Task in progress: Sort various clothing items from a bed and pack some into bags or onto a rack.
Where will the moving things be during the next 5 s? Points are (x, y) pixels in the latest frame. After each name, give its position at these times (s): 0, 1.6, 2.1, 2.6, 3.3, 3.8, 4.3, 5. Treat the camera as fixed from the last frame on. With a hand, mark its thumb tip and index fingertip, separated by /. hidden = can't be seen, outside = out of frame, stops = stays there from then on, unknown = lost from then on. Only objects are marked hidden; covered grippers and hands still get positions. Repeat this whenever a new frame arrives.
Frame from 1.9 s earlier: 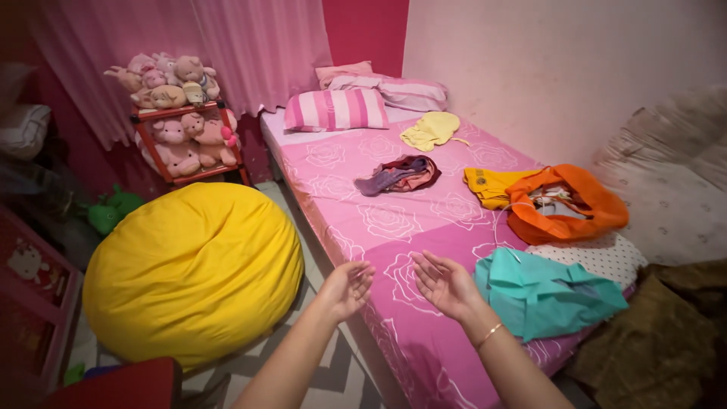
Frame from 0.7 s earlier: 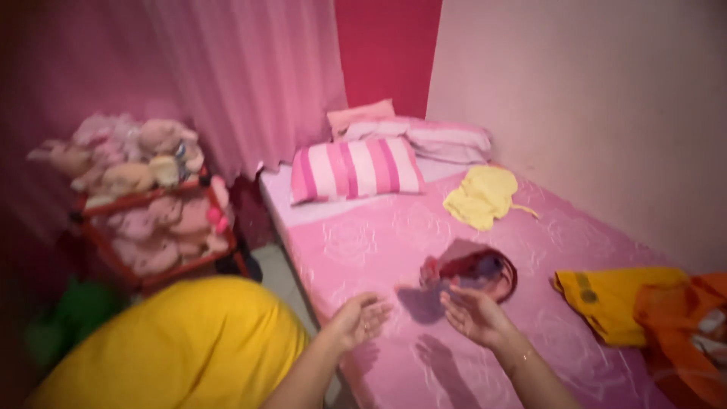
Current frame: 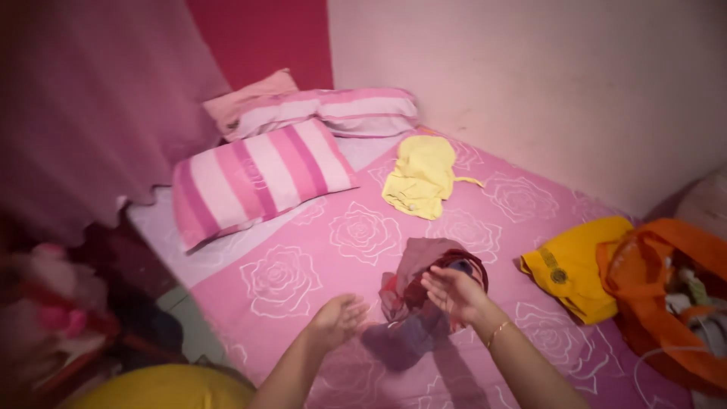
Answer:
pale yellow cargo pants: (421, 176) (428, 207) (414, 224) (394, 248) (419, 288) (480, 335) outside outside
left hand: (349, 300)/(362, 302) (361, 238)/(359, 229) (359, 256)/(363, 250) (394, 249)/(410, 230) (408, 230)/(422, 239) (493, 353)/(515, 349) outside/(583, 392) unknown
right hand: (437, 267)/(430, 266) (411, 227)/(415, 231) unknown

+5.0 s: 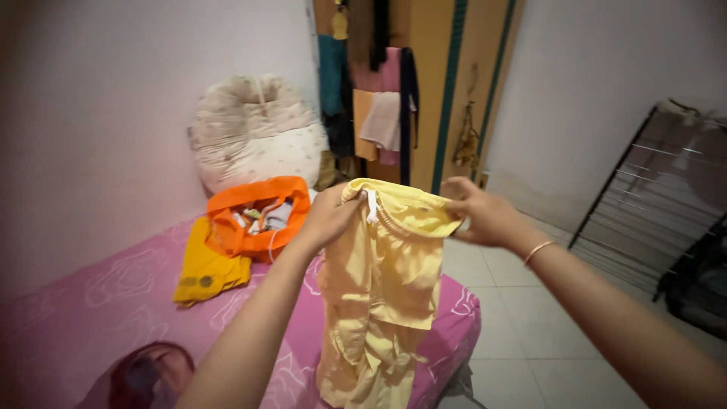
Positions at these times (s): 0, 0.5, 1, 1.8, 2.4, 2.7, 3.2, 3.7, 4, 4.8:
pale yellow cargo pants: (381, 290) (502, 181) (567, 155) outside outside outside outside outside outside outside
left hand: (365, 194)/(367, 189) (471, 131)/(479, 120) (545, 134)/(529, 119) outside outside outside outside outside outside outside
right hand: (452, 231)/(447, 217) (584, 148)/(588, 140) (671, 151)/(667, 142) outside outside outside outside outside outside outside

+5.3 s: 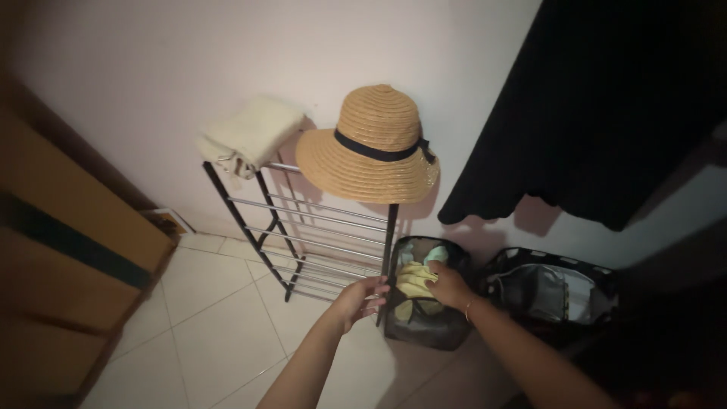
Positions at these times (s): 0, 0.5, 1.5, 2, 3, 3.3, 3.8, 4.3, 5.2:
pale yellow cargo pants: (416, 284) (424, 300) hidden hidden hidden hidden hidden hidden hidden
left hand: (376, 279)/(386, 278) (246, 313)/(263, 303) outside outside unknown
right hand: (425, 280)/(429, 259) (321, 295)/(313, 286) outside outside unknown

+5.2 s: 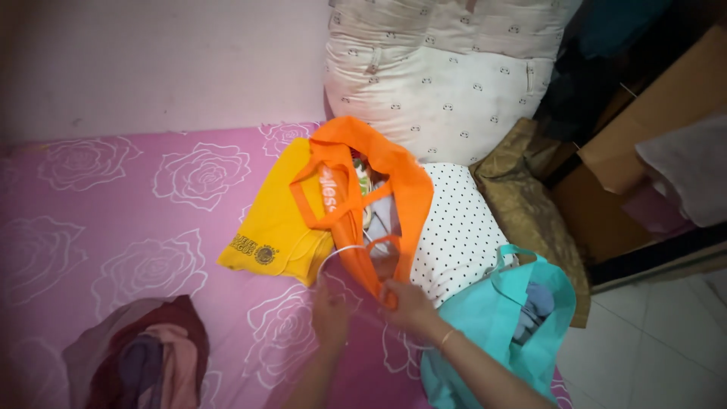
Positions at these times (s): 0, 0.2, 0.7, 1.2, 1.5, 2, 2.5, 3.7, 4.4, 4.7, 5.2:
orange tote bag: (366, 204) (374, 245) outside outside (356, 397) outside outside outside outside outside outside
white cable: (326, 264) (320, 284) (361, 385) outside outside outside (387, 400) hidden outside outside outside
left hand: (341, 290)/(334, 286) (302, 322)/(293, 300) (349, 361)/(361, 358) outside outside outside outside outside (325, 361)/(324, 325) (377, 374)/(396, 333) outside/(417, 379)
right hand: (380, 311)/(385, 298) (358, 371)/(361, 360) outside outside outside/(428, 384) outside outside/(354, 408) (408, 313)/(396, 296) outside outside (413, 393)/(407, 360)

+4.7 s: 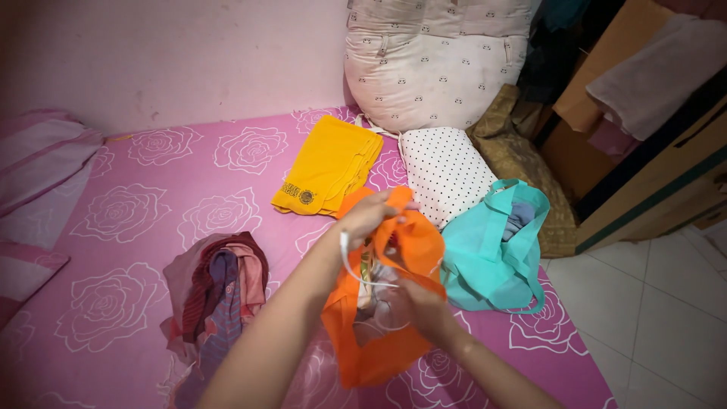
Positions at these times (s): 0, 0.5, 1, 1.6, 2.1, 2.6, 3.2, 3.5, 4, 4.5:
orange tote bag: (384, 290) (418, 283) (388, 287) (411, 277) (420, 273) (436, 254) (434, 259) (435, 262) (438, 269) (404, 313)
turquoise tote bag: (495, 248) (495, 248) (495, 248) (495, 248) (495, 248) (524, 224) (509, 223) (510, 227) (571, 137) (486, 215)
white cable: (369, 283) (423, 296) (432, 287) (445, 274) (444, 268) (466, 252) (462, 257) (466, 258) (463, 265) hidden
left hand: (396, 213)/(406, 196) (413, 234)/(423, 223) (320, 296)/(329, 299) (304, 185)/(301, 166) (367, 218)/(364, 209) (381, 236)/(373, 226) (382, 244)/(377, 240) (380, 248)/(374, 241) (361, 228)/(356, 219) (360, 217)/(354, 201)
right hand: (405, 294)/(396, 278) (425, 261)/(420, 243) (419, 326)/(422, 292) (528, 267)/(536, 264) (520, 253)/(520, 267) (472, 245)/(500, 240) (483, 239)/(482, 239) (476, 232)/(487, 237) (553, 137)/(565, 144) (487, 164)/(476, 163)

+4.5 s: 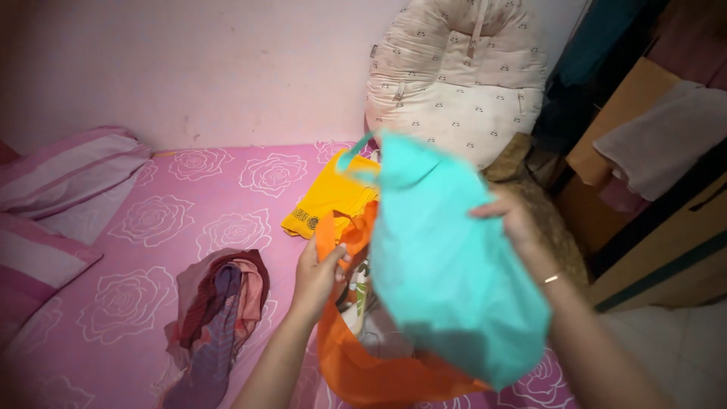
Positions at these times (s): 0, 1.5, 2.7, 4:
orange tote bag: (369, 347) (375, 316) (426, 323) (540, 246)
turquoise tote bag: (452, 261) (377, 301) (461, 324) (538, 195)
left hand: (342, 246)/(341, 231) (432, 353)/(432, 351) (556, 288)/(556, 299) (550, 253)/(522, 255)
right hand: (479, 211)/(468, 209) (451, 378)/(472, 399) outside/(534, 356) (611, 216)/(615, 214)

